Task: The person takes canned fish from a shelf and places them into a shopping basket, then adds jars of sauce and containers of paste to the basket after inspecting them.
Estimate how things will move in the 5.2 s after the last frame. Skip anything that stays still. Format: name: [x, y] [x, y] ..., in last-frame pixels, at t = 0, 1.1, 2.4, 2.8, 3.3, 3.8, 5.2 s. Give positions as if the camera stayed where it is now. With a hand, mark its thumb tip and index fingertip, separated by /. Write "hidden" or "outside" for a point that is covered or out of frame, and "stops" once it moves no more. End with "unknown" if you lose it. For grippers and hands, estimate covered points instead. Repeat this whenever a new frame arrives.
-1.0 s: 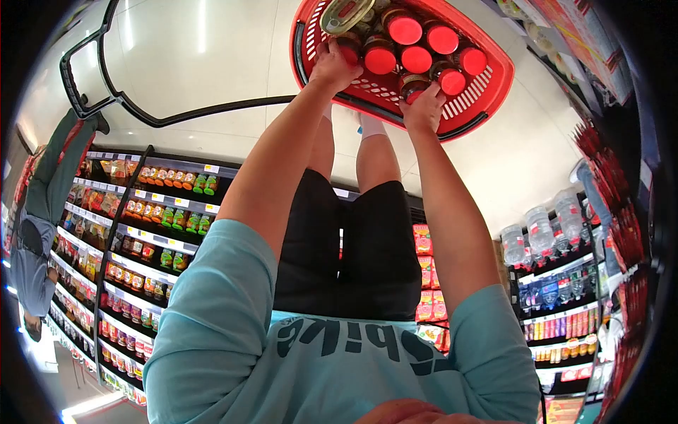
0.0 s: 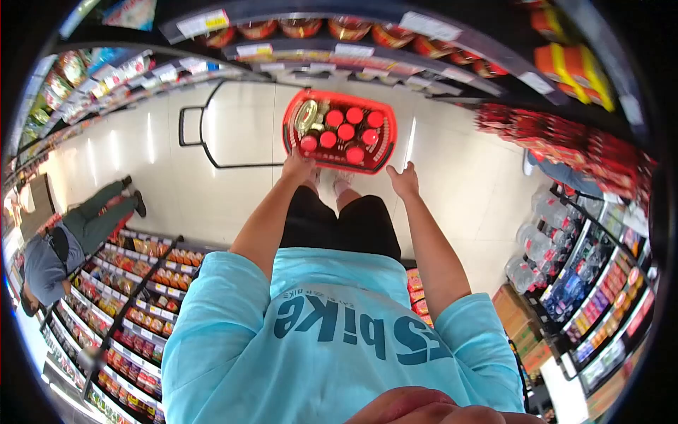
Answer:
stacked pair of orange paste tubs with yellow lids: [570, 72] [554, 58] [491, 15] [492, 23] [477, 148] [450, 202] [446, 189]
left hand: [313, 159]/[299, 148] [533, 72]/[517, 44] [544, 9]/[508, 9] [545, 48]/[512, 20] [509, 289]/[517, 111] [481, 349]/[476, 197] [461, 314]/[469, 243]
right hand: [385, 167]/[411, 162] [578, 75]/[581, 76] [552, 28]/[519, 16] [546, 54]/[530, 36] [519, 288]/[566, 152] [481, 344]/[542, 207] [545, 267]/[468, 239]

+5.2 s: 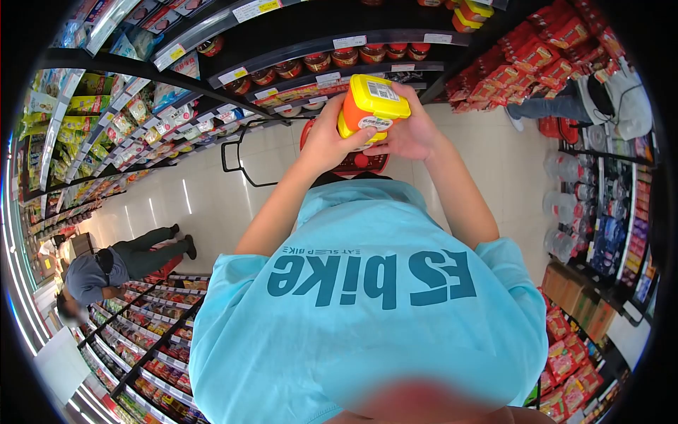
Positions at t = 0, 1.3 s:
left hand: [374, 134]/[355, 99] [363, 114]/[347, 85]
right hand: [396, 84]/[357, 100] [365, 145]/[364, 104]

